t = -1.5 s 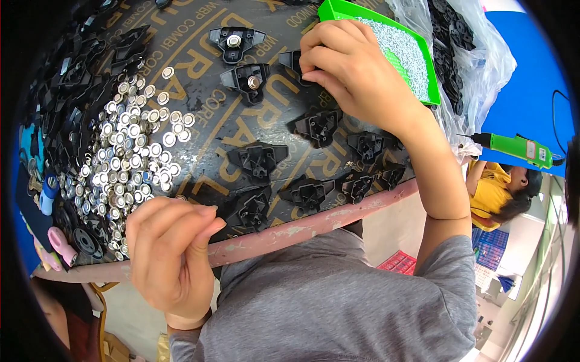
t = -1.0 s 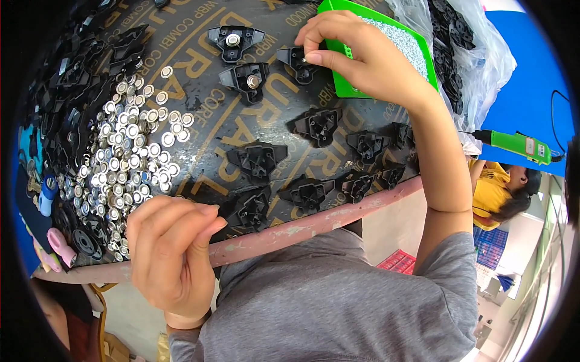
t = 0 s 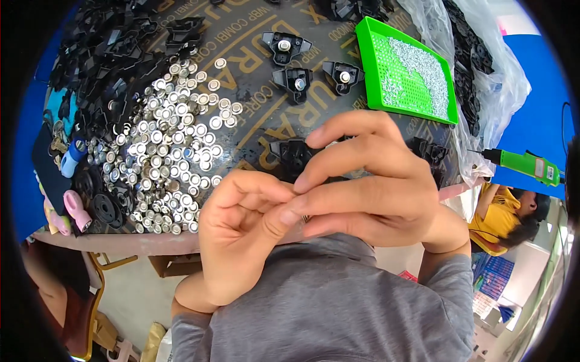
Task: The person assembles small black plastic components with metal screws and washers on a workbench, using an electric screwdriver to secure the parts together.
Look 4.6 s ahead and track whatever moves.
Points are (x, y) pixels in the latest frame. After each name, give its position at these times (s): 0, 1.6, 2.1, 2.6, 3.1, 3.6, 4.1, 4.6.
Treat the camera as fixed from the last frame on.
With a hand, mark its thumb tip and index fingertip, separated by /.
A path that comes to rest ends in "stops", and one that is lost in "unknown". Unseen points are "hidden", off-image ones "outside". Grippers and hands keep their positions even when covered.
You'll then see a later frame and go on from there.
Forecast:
silver metal washer: (304, 217) (306, 154) stops
silver metal washer: hidden (245, 206) (283, 226) (305, 227) (313, 215) (287, 203) (277, 205) (277, 205)
silver metal washer: hidden hidden hidden hidden (226, 207) (257, 214) (319, 269) (357, 134)
left hand: (285, 210)/(280, 192) (245, 227)/(227, 188) (272, 238)/(258, 196) (292, 240)/(278, 198) (234, 226)/(210, 206) (258, 228)/(242, 210) (308, 282)/(294, 254) (318, 222)/(321, 192)
right hand: (311, 236)/(299, 201) (316, 162)/(308, 150) (302, 241)/(288, 207) (309, 227)/(311, 212) (321, 228)/(322, 207) (308, 212)/(300, 194) (324, 278)/(322, 266) (367, 135)/(366, 129)

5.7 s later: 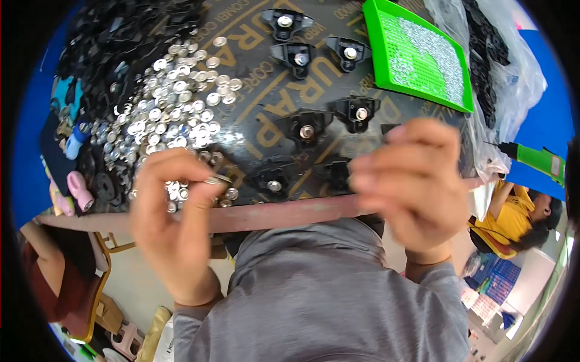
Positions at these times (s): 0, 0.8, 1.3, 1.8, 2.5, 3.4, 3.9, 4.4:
silver metal washer: (220, 180) (369, 197) (338, 180) (342, 174) stops
silver metal washer: hidden (310, 252) (342, 264) (352, 259) (383, 242) (398, 212) (405, 196) (381, 178)
left hand: (212, 182)/(201, 177) (311, 257)/(305, 242) (333, 262)/(336, 256) (343, 258)/(349, 248) (372, 249)/(384, 229) (377, 249)/(387, 227) (374, 242)/(386, 223) (374, 247)/(390, 225)
right hand: (358, 196)/(361, 172) (360, 213)/(369, 201) (350, 182)/(351, 176) (353, 174)/(354, 167) (379, 248)/(388, 230) unknown

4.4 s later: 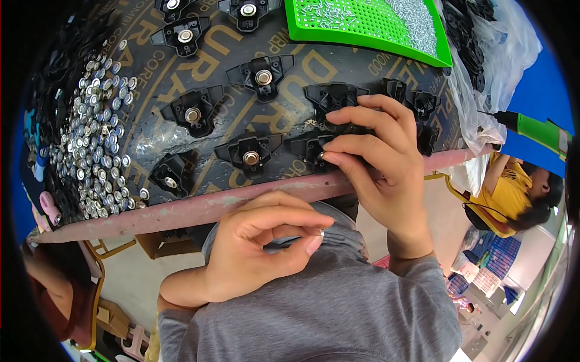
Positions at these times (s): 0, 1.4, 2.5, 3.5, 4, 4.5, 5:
silver metal washer: (322, 233) (340, 103) (335, 103) stops
silver metal washer: hidden hidden (383, 202) (430, 118) (394, 92) (394, 95) (404, 97)
silver metal washer: hidden hidden hidden (403, 178) (410, 193) (412, 198) (410, 194)
left hand: (313, 247)/(330, 219) (91, 167)/(88, 162) (376, 216)/(375, 199) (392, 176)/(385, 171) (399, 194)/(395, 186) (403, 202)/(395, 195) (400, 205)/(392, 196)
right hand: (337, 157)/(337, 146) (349, 99)/(350, 91) (385, 210)/(407, 194) (428, 129)/(444, 116) (400, 99)/(404, 87) (400, 102)/(404, 94) (410, 98)/(416, 86)

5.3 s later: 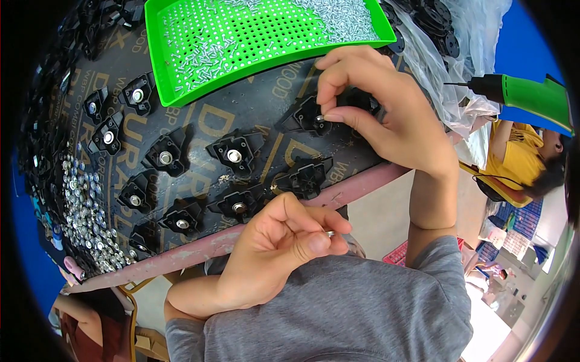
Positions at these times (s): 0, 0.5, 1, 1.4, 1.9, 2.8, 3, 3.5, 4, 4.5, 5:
silver metal washer: (321, 118) (315, 109) (308, 107) (303, 103) stops
silver metal washer: (329, 234) (332, 238) (335, 243) (330, 243) (323, 248) (309, 186) stops
silver metal washer: hidden hidden hidden hidden hidden (320, 258) (321, 259) (332, 252) (349, 235) (407, 169) (387, 149)
black plastic winged bracket: (310, 116) (303, 107) (301, 106) stops
left hand: (320, 239)/(312, 232) (320, 238)/(315, 232) (326, 251)/(315, 241) (319, 251)/(309, 235) (315, 249)/(310, 239) (309, 260)/(316, 244) (312, 257)/(314, 246) (326, 261)/(316, 251) (342, 244)/(331, 237) (339, 229)/(333, 231) (339, 228)/(332, 230)
right hand: (338, 113)/(333, 101) (332, 112)/(328, 101) (322, 108)/(321, 95) (335, 115)/(334, 101) (342, 252)/(335, 237) (325, 185)/(322, 173) (326, 183)/(322, 172) (348, 258)/(343, 245) (355, 242)/(358, 232) (405, 175)/(414, 163) (394, 149)/(395, 139)

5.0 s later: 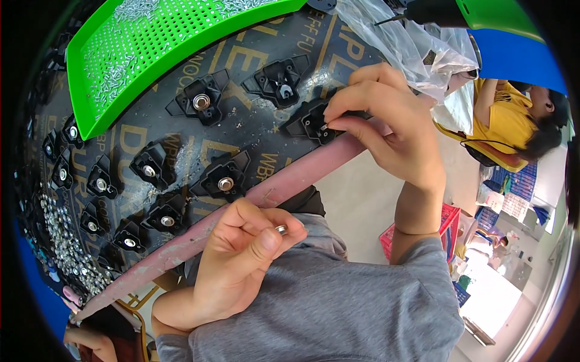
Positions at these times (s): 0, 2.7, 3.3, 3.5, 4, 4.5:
silver metal washer: (281, 230) (268, 239) (301, 229) (304, 82) (284, 87) (279, 82)
silver metal washer: hidden hidden (275, 223) (298, 231) (314, 237) (318, 258)
left hand: (270, 234)/(267, 235) (261, 248)/(254, 230) (255, 233)/(264, 216) (276, 232)/(285, 223) (296, 239)/(302, 229) (299, 258)/(304, 248)
right hand: (341, 125)/(335, 113) (277, 241)/(276, 228) (319, 219)/(314, 207) (320, 88)/(315, 62) (300, 84)/(290, 70) (301, 87)/(294, 76)

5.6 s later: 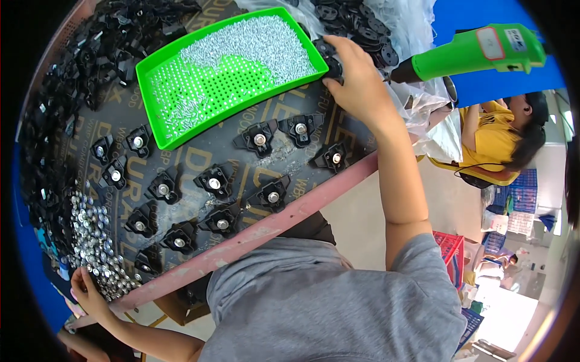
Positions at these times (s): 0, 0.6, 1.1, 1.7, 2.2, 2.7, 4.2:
black plastic disc with center hole: (332, 69) (321, 51) (318, 38) (374, 181) (357, 186) (365, 204) (337, 158)
small stack of black plastic discs: (324, 50) (326, 49) (336, 42) (334, 216) (326, 213) (331, 222) hidden
left hand: (82, 270)/(81, 269) (73, 288)/(69, 285) (171, 243)/(200, 181) (334, 187)/(345, 180) (346, 197)/(340, 206) (354, 213)/(346, 209) (326, 215)/(326, 187)
right hand: (329, 76)/(328, 38) (315, 56)/(310, 42) (324, 37)/(330, 22) (379, 179)/(395, 164) (376, 196)/(392, 149) (359, 219)/(373, 176) (347, 201)/(350, 147)

